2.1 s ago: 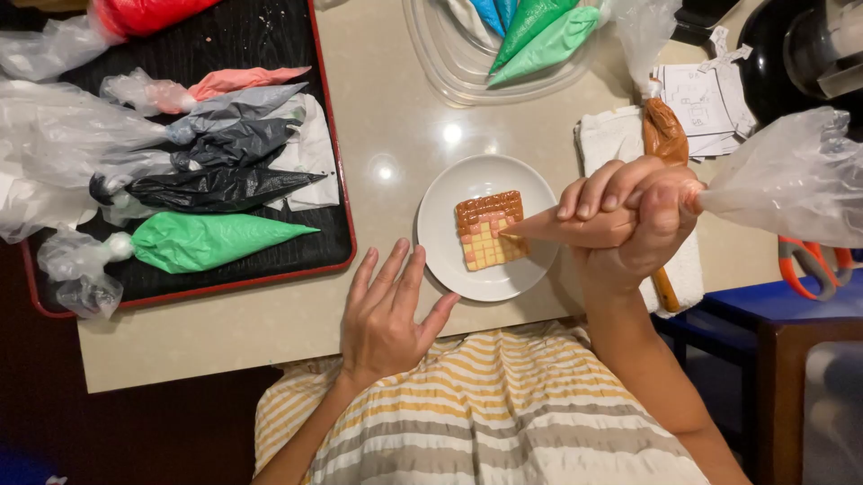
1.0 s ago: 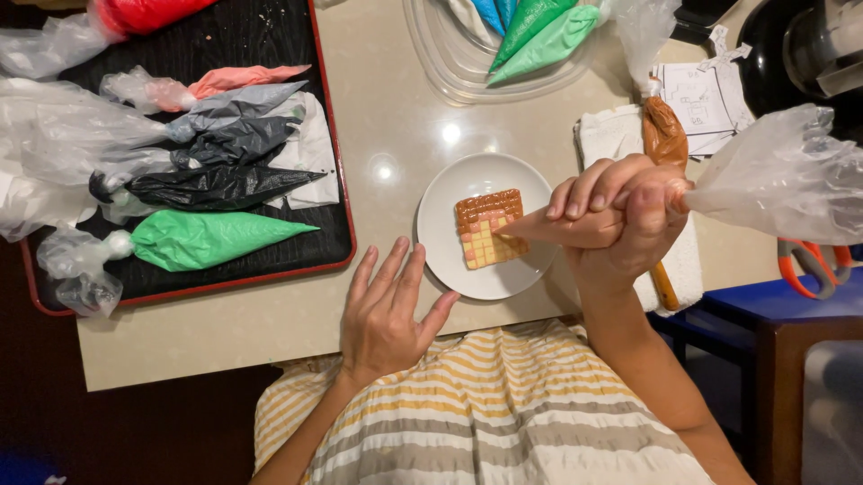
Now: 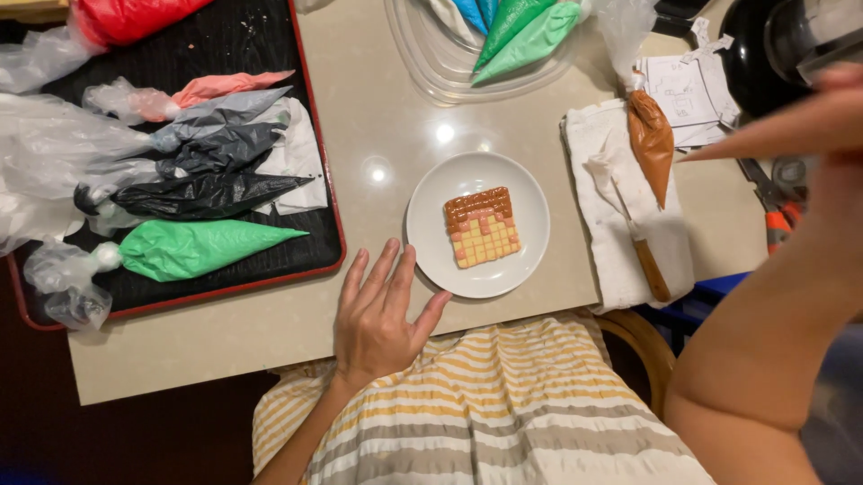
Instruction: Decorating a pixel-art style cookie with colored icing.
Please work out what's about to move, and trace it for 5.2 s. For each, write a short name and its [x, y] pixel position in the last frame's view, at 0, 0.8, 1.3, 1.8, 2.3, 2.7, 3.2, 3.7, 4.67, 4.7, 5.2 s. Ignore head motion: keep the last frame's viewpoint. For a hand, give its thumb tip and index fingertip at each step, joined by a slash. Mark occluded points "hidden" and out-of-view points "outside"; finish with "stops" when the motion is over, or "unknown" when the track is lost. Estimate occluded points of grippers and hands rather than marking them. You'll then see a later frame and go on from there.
peach icing piping bag: [806, 127] [595, 83] stops
brown icing piping bag: [651, 139] [654, 145] [801, 151] [710, 180] [629, 223] [711, 216] [694, 214] [703, 222] [567, 225] stops
right hand: [824, 16]/[819, 24] [627, 100]/[658, 91] [860, 116]/[826, 135] [795, 175]/[727, 171] [770, 192]/[668, 224] [850, 225]/[752, 213] [776, 213]/[705, 210] [819, 210]/[724, 220] [650, 193]/[588, 221] stops

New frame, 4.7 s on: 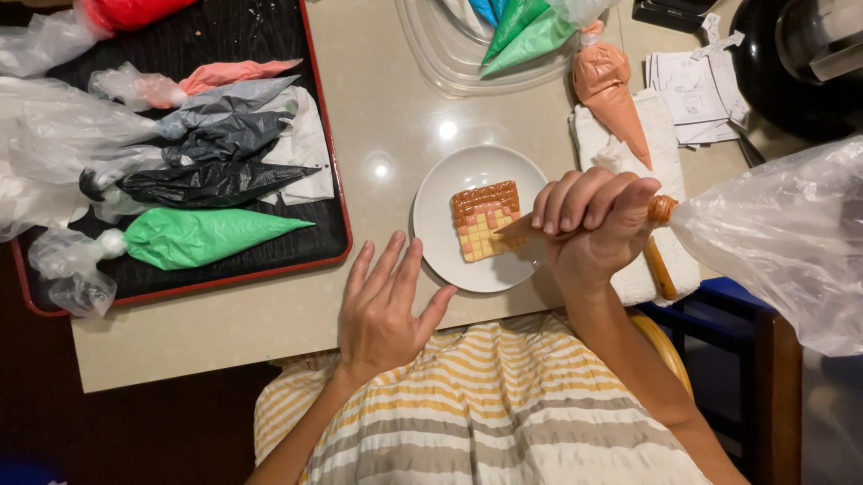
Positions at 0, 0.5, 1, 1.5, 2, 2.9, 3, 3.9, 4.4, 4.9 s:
brown icing piping bag: [573, 225] [570, 227] [573, 224] [570, 224] [563, 222] [555, 221] [555, 221] [556, 224] [559, 224] [565, 221]
right hand: [658, 194]/[594, 221] [659, 193]/[593, 222] [667, 192]/[598, 218] [660, 193]/[594, 220] [640, 193]/[580, 223] [619, 193]/[573, 219] [618, 193]/[572, 220] [615, 197]/[570, 226] [619, 191]/[577, 225] [630, 191]/[585, 225]

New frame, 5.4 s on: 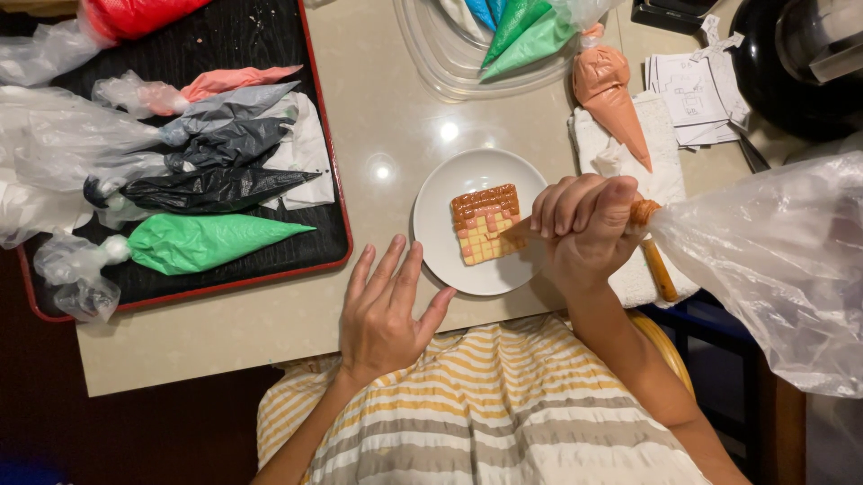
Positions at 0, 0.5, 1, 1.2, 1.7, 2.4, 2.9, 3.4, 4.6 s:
right hand: [634, 189]/[585, 225] [624, 189]/[579, 225] [610, 192]/[567, 228] [610, 194]/[567, 232] [611, 190]/[569, 229] stops

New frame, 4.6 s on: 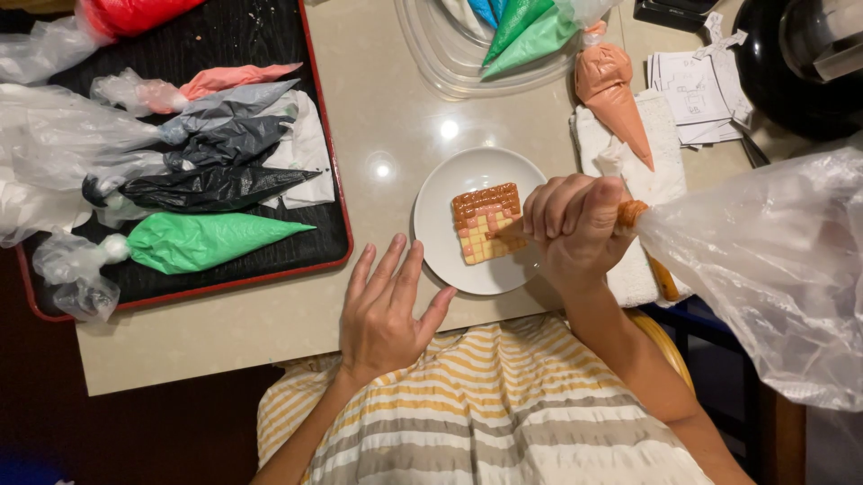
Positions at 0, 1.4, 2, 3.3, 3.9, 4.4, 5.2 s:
brown icing piping bag: [560, 222] [563, 222] [568, 218] [681, 117] stops
wooden-handled scribe needle tool: [659, 272] [659, 272] [659, 272] [648, 251] [801, 271] [643, 212] [606, 248]
right hand: [619, 187]/[577, 227] [622, 183]/[578, 227] [628, 179]/[586, 220] [642, 259]/[665, 252] [810, 352]/[799, 240] [610, 208]/[622, 203] [553, 242]/[575, 241]

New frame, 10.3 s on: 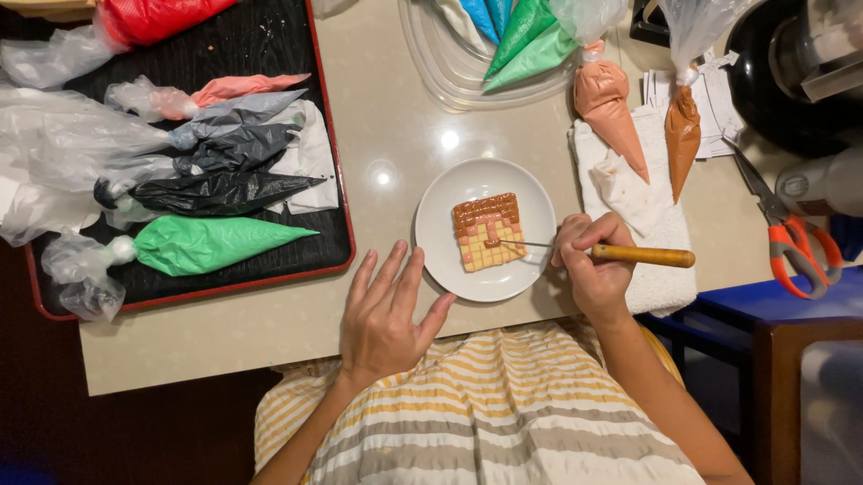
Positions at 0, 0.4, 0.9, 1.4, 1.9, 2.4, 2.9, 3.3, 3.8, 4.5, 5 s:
wooden-handled scribe needle tool: [616, 253] [619, 253] [618, 252] [616, 252] [620, 253] [619, 255] [620, 255] [647, 249] [740, 296] [688, 277] hidden
right hand: [565, 244]/[586, 245] [567, 245]/[586, 245] [566, 244]/[588, 243] [566, 244]/[588, 242] [566, 245]/[589, 243] [568, 246]/[590, 245] [569, 246]/[591, 245] [601, 239]/[622, 235] [695, 269]/[709, 268] [696, 274]/[661, 243] [490, 37]/[487, 14]

